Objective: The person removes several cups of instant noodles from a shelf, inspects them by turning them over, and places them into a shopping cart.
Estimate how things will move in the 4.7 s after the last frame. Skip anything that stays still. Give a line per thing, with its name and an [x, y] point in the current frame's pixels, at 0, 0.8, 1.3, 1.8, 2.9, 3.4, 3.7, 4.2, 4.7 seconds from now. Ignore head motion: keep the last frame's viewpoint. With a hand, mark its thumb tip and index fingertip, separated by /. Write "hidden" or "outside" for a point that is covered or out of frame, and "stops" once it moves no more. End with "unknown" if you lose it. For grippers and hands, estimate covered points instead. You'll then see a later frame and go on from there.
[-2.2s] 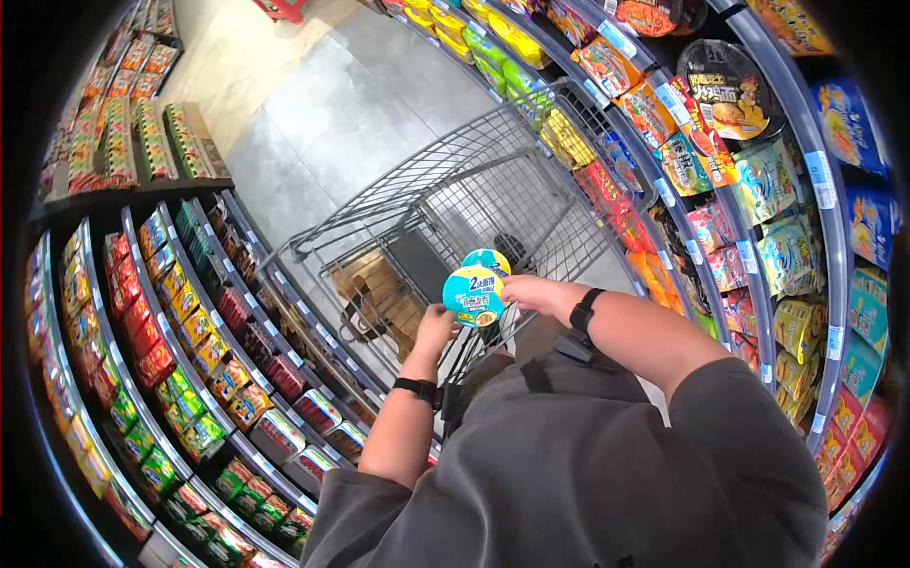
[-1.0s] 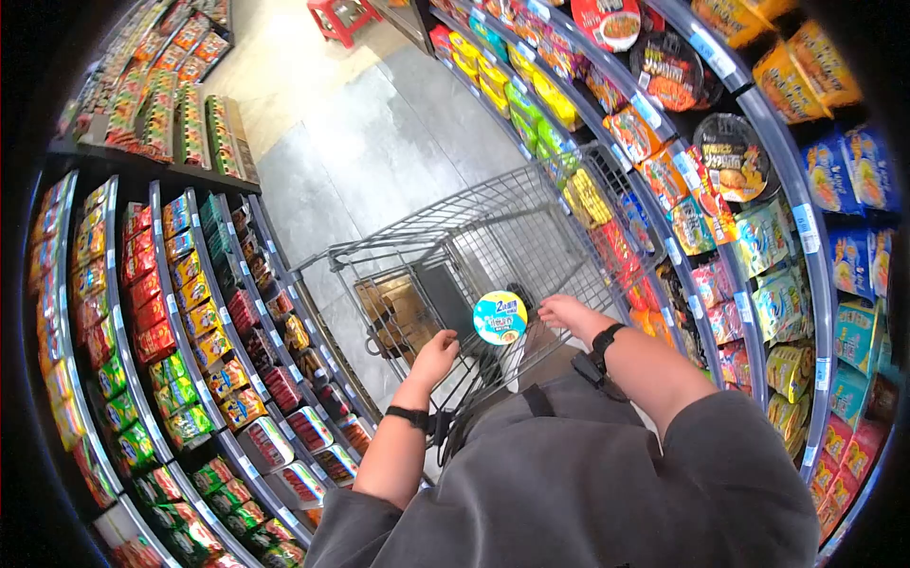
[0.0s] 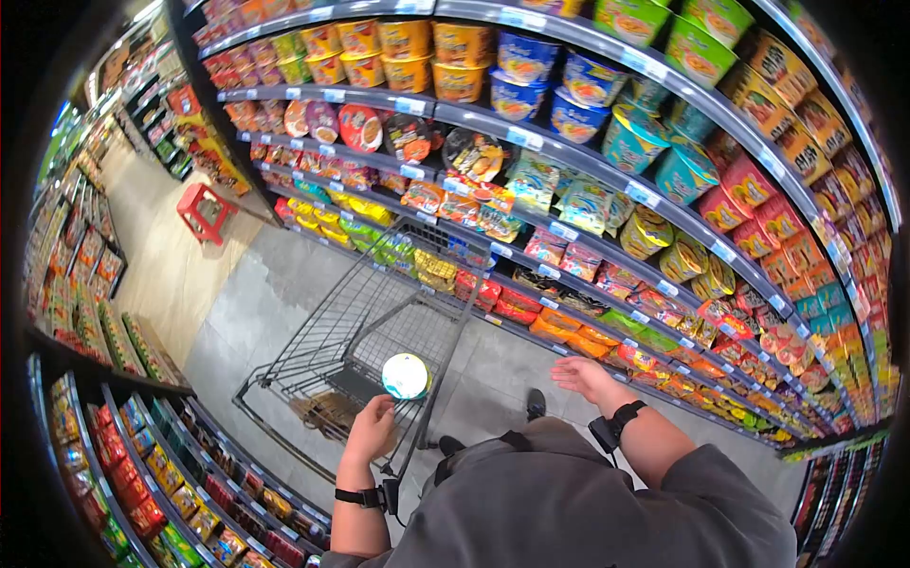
pink noodle cup: [745, 185] [745, 185] [745, 185] [745, 185] [761, 201] [768, 277] [767, 302] [719, 318] [505, 410]
left hand: [392, 412]/[390, 399] [598, 310]/[597, 294] [700, 268]/[705, 251] [732, 195]/[734, 176] [746, 209]/[746, 174] [752, 301]/[755, 260] [751, 327]/[759, 287] [703, 364]/[711, 311] [487, 476]/[455, 424]
right hand: [565, 364]/[557, 362] [704, 370]/[696, 364] [760, 334]/[752, 324] [781, 272]/[776, 248] [789, 265]/[783, 230] [788, 343]/[782, 300] [785, 358]/[774, 312] [747, 353]/[720, 315] [603, 414]/[541, 376]

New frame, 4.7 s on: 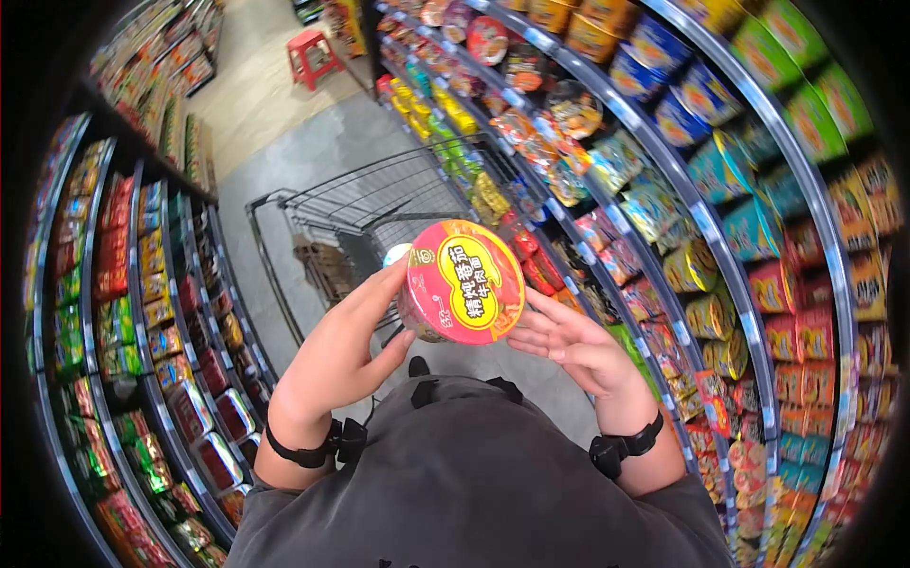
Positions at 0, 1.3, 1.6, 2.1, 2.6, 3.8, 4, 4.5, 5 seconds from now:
pink noodle cup: [464, 283] [359, 213] [391, 243] [403, 253] stops
left hand: [408, 339]/[410, 263] [325, 223]/[333, 225] [364, 245]/[372, 252] [387, 260]/[387, 269] [378, 268]/[376, 273] [357, 276]/[366, 262] [399, 267]/[408, 254] [586, 312]/[595, 299] [675, 351]/[685, 338]
right hand: [555, 355]/[518, 289] [396, 202]/[386, 202] [419, 232]/[407, 235] [423, 235]/[416, 240] [421, 239]/[416, 241] [537, 313]/[525, 303] [567, 340]/[557, 327] [661, 430]/[657, 413] [699, 464]/[697, 448]

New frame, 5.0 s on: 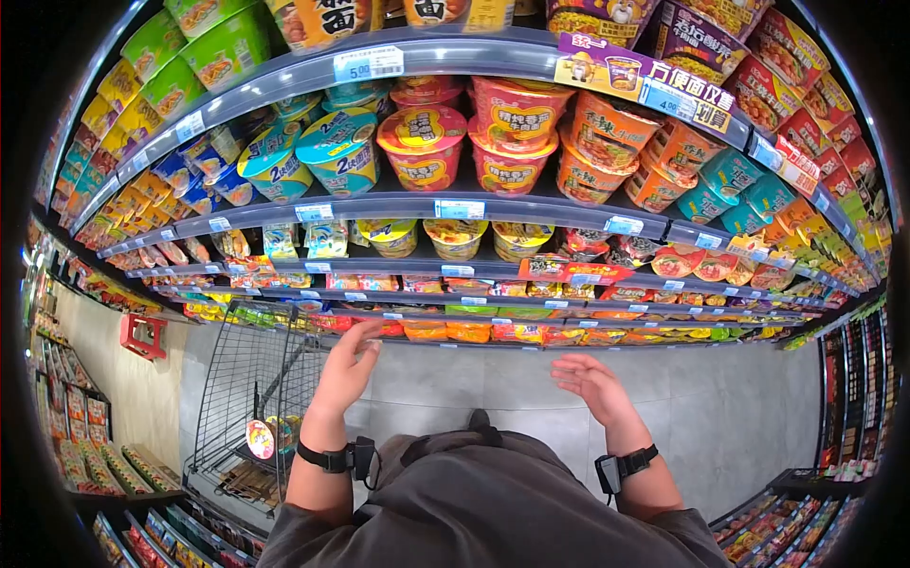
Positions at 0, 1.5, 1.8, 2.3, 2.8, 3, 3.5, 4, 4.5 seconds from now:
pink noodle cup: [422, 146] [423, 155] [423, 155] [434, 180] [420, 325] [402, 347] [270, 435] [210, 484] [200, 472]
left hand: [376, 347]/[378, 323] [387, 192]/[384, 146] [388, 202]/[382, 145] [367, 232]/[364, 178] [370, 376]/[367, 321] [352, 396]/[346, 345] [254, 480]/[234, 439] [211, 520]/[192, 493] [202, 507]/[186, 483]
right hand: [578, 371]/[563, 356] [460, 210]/[436, 168] [466, 213]/[438, 178] [491, 258]/[463, 233] [501, 366]/[473, 329] [483, 381]/[452, 331] [321, 456]/[300, 413] [228, 497]/[215, 466] [208, 475]/[204, 453]

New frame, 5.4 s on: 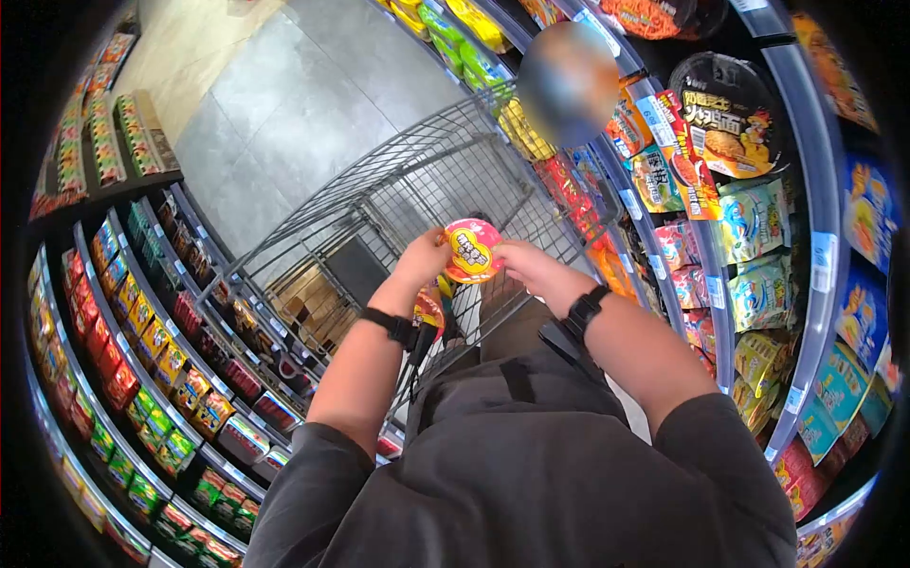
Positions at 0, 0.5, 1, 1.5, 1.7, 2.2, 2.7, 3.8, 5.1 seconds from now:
left hand: [449, 246]/[442, 232] [464, 250]/[454, 260] [443, 230]/[433, 221] [331, 354]/[327, 327] [312, 428]/[304, 403] [363, 466]/[361, 445] [505, 498]/[519, 481] [705, 483]/[727, 471] [805, 440]/[835, 419]
right hand: [487, 252]/[483, 250] [477, 257]/[484, 254] [489, 241]/[495, 241] [510, 259]/[501, 256] [522, 314]/[510, 305] [583, 428]/[574, 413] [637, 471]/[637, 459] [714, 496]/[717, 484] [793, 485]/[819, 445]

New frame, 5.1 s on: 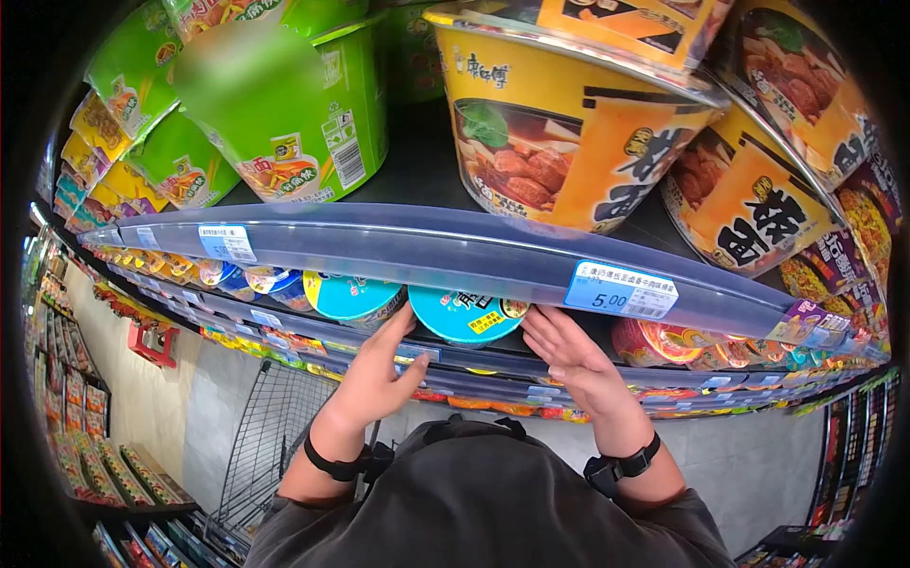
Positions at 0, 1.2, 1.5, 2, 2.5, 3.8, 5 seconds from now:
teal and yellow noodle cup: [468, 312] [511, 496] [454, 520] outside outside [277, 464] [313, 468]
left hand: [420, 359]/[415, 298] [460, 546]/[458, 510] outside/[405, 536] outside outside [266, 480]/[269, 470] [301, 475]/[306, 476]
right hand: [553, 377]/[537, 301] [590, 526]/[563, 485] [540, 543]/[505, 505] outside/[338, 558] outside/[275, 565] [285, 461]/[289, 451] [318, 461]/[324, 463]

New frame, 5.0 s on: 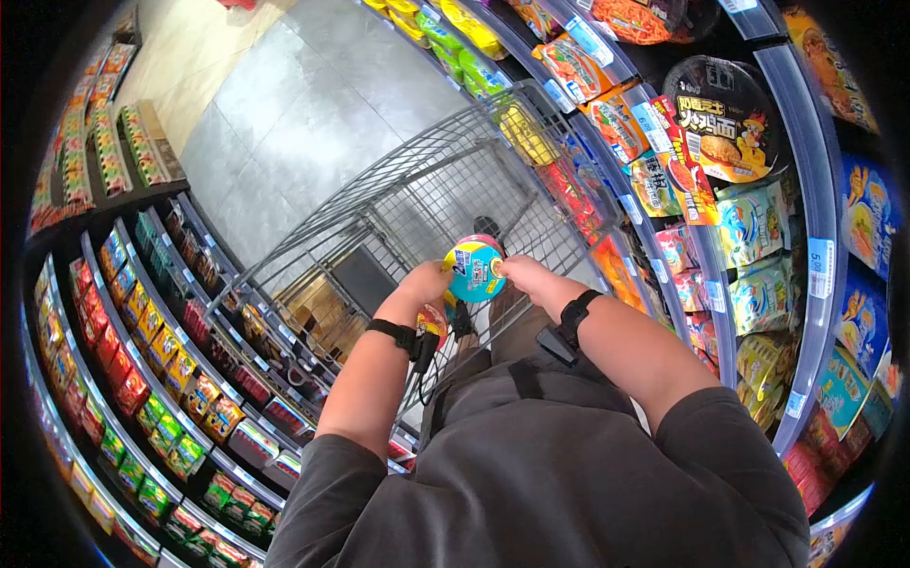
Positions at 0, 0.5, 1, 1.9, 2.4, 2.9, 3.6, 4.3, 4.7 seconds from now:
teal and yellow noodle cup: [842, 390] [842, 390] [842, 390] [842, 390] [842, 390] [842, 390] [842, 390] [841, 392] [841, 423]
left hand: [451, 274]/[445, 270] [362, 348]/[356, 320] [332, 431]/[328, 410] [560, 474]/[576, 454] [679, 486]/[699, 471] [702, 494]/[723, 481] [805, 429]/[836, 410] [831, 404]/[862, 374] [823, 446]/[858, 421]
right hand: [493, 270]/[492, 272] [499, 282]/[495, 278] [557, 391]/[545, 375] [657, 478]/[656, 467] [696, 492]/[699, 482] [721, 494]/[723, 483] [780, 495]/[792, 471] [819, 458]/[845, 417] [808, 485]/[837, 440]

